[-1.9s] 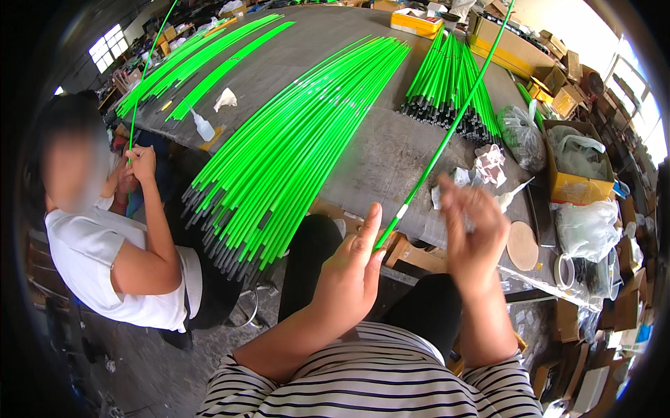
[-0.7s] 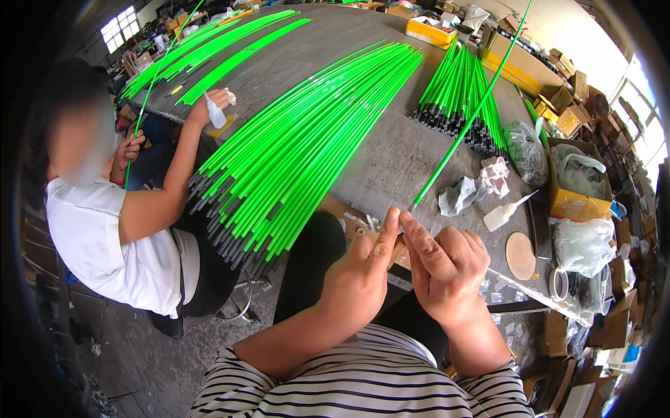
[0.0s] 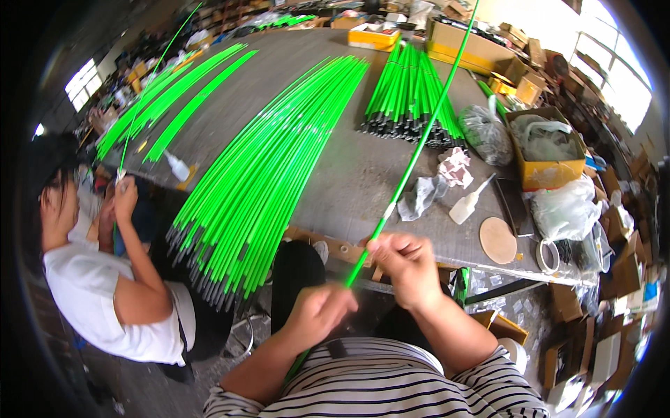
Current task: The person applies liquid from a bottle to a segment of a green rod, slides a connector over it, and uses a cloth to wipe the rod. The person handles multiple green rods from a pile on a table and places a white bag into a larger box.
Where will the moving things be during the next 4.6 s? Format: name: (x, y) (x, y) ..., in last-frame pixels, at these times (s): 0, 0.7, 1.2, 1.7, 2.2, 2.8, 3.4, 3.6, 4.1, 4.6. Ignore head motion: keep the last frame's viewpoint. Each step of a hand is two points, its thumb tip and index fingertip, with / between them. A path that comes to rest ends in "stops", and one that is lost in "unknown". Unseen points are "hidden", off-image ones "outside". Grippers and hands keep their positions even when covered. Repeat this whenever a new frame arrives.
long green rod: (406, 178) (416, 82) (410, 74) (413, 71) hidden hidden hidden hidden hidden hidden
left hand: (346, 291)/(352, 309) (399, 120)/(398, 116) (413, 105)/(405, 100) (423, 112)/(413, 108) (430, 112)/(444, 69) (389, 189)/(411, 106) unknown
right hand: (373, 245)/(366, 250) (427, 220)/(436, 238) (428, 235)/(438, 252) (422, 237)/(438, 256) (425, 228)/(430, 244) (423, 219)/(430, 236) (418, 217)/(425, 230) (423, 215)/(428, 228) (424, 217)/(432, 232) (429, 217)/(440, 234)

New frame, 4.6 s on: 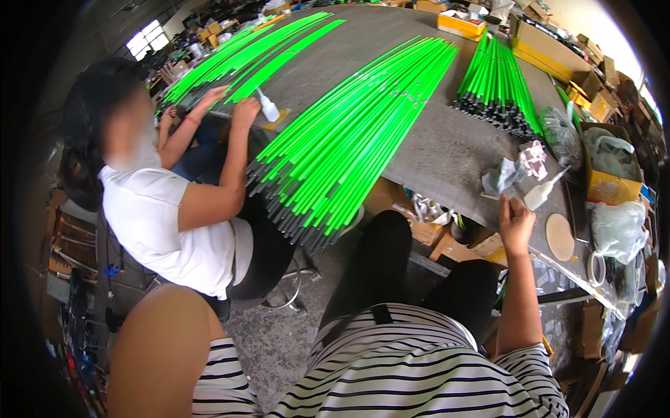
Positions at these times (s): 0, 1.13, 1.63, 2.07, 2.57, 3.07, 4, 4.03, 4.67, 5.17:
long green rod: hidden hidden hidden hidden hidden hidden (386, 90) (386, 87) (470, 173) (469, 197)
right hand: (504, 196)/(511, 215) (502, 199)/(511, 218) (504, 199)/(513, 220) (503, 199)/(512, 219) (503, 201)/(512, 220) (503, 202)/(511, 222) (495, 205)/(504, 221) (494, 205)/(503, 221) (476, 209)/(474, 230) (463, 213)/(448, 220)

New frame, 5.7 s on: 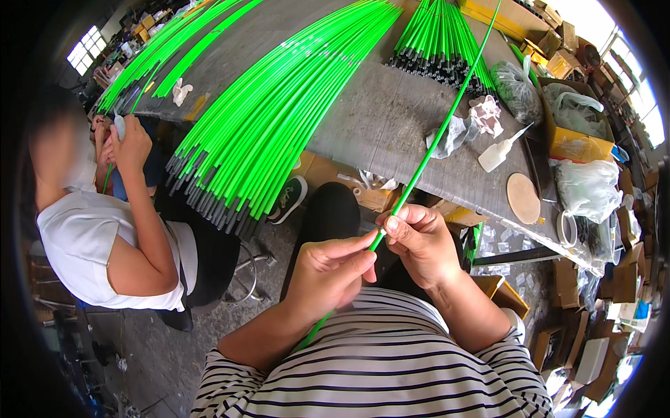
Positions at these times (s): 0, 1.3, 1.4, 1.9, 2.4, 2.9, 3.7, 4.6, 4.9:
long green rod: (415, 180) (430, 174) (429, 174) (407, 154) (399, 154) (394, 159) (397, 157) (395, 148) (394, 140)
small glue bottle with nozzle: (495, 155) (495, 155) (495, 155) (495, 155) (509, 150) (475, 212) (470, 211) (489, 189) (507, 146)
left hand: (369, 258)/(379, 234) (379, 252)/(391, 234) (380, 254)/(391, 235) (366, 228)/(374, 208) (384, 213)/(378, 183) (384, 208)/(382, 179) (384, 209)/(384, 182) (372, 187)/(378, 183) (369, 184)/(371, 190)
right hand: (392, 221)/(384, 223) (411, 213)/(400, 217) (416, 207)/(408, 212) (441, 199)/(434, 196) (496, 158)/(496, 157) (458, 233)/(479, 203) (452, 232)/(473, 204) (486, 204)/(491, 190) (499, 157)/(504, 147)

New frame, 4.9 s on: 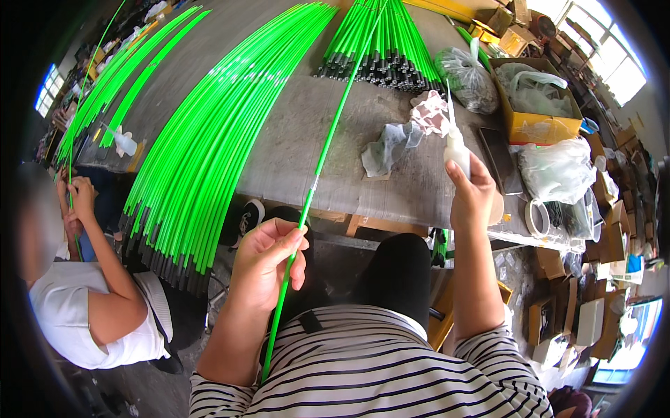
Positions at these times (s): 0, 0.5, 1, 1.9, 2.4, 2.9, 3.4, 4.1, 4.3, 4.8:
long green rod: (318, 173) (332, 176) (377, 184) (371, 193) (375, 197) (374, 197) (382, 199) (401, 200) (377, 185) (319, 183)
small glue bottle with nozzle: (456, 153) (438, 157) stops
left hand: (297, 229)/(302, 233) (302, 239)/(316, 247) (322, 265)/(346, 283) (335, 271)/(333, 281) (327, 273)/(345, 291) (339, 276)/(330, 277) (328, 266)/(343, 295) (351, 280)/(331, 320) (342, 264)/(331, 286) (295, 239)/(284, 281)
right hand: (449, 163)/(455, 148) (450, 165)/(471, 151) (380, 209)/(366, 201) (356, 230)/(354, 225) (363, 236)/(359, 225) (357, 241)/(358, 234) (371, 240)/(362, 229) (369, 254)/(367, 255) (347, 231)/(349, 237) (388, 154)/(394, 150)

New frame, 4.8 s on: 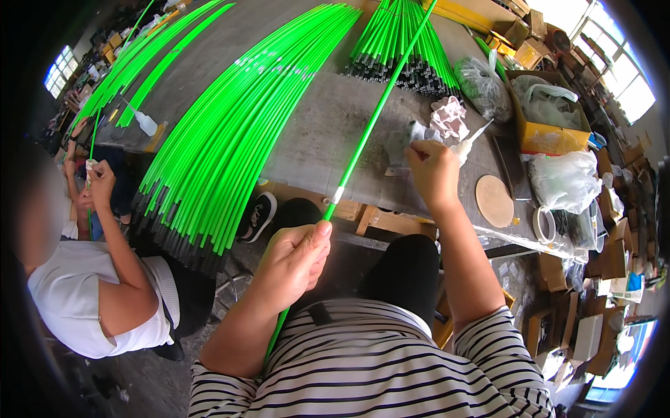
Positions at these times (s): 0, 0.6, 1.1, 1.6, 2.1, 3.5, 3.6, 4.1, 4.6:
long green rod: (350, 169) (382, 157) (405, 170) (414, 175) (409, 174) (465, 165) (521, 185) (414, 19) (402, 21)
grey wiping cloth: (410, 143) (349, 186) (361, 195) (369, 197) (372, 193) (409, 112) stops
left hand: (324, 220)/(308, 261) (338, 230)/(346, 262) (368, 252)/(345, 258) (359, 248)/(362, 273) (354, 243)/(356, 272) (349, 271)/(349, 294) (345, 294)/(334, 303) (382, 86)/(385, 91) (389, 54)/(389, 47)
right hand: (407, 152)/(413, 149) (379, 202)/(378, 197) (380, 222)/(394, 215) (398, 221)/(409, 219) (398, 214)/(414, 214) (421, 204)/(402, 211) (541, 171)/(514, 183) (423, 187)/(427, 201) (412, 200)/(423, 212)

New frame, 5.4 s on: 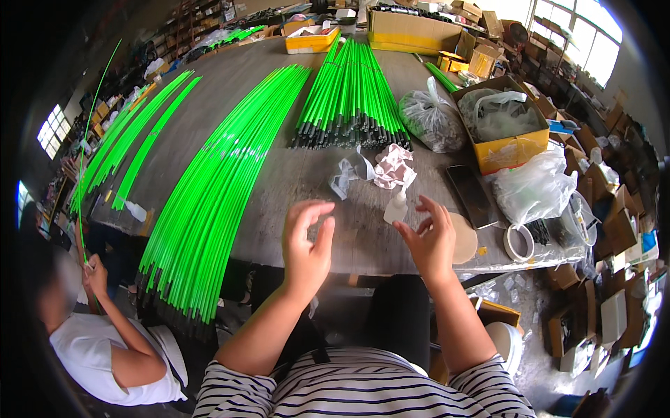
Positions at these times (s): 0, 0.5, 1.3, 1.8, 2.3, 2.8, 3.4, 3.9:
small glue bottle with nozzle: (397, 208) (435, 188) (424, 194) stops
left hand: (332, 221)/(330, 209) (289, 313)/(286, 308) (200, 337)/(199, 333) (228, 344)/(228, 337) (301, 303)/(303, 296) (327, 238)/(323, 229) (343, 225)/(335, 220) (329, 235)/(324, 228)
right hand: (400, 222)/(419, 207) (423, 196)/(437, 189) (441, 223)/(442, 227) (419, 248)/(429, 267) (501, 188)/(508, 196) (511, 145)/(512, 118) (510, 134)/(506, 121) (556, 178)/(569, 158)

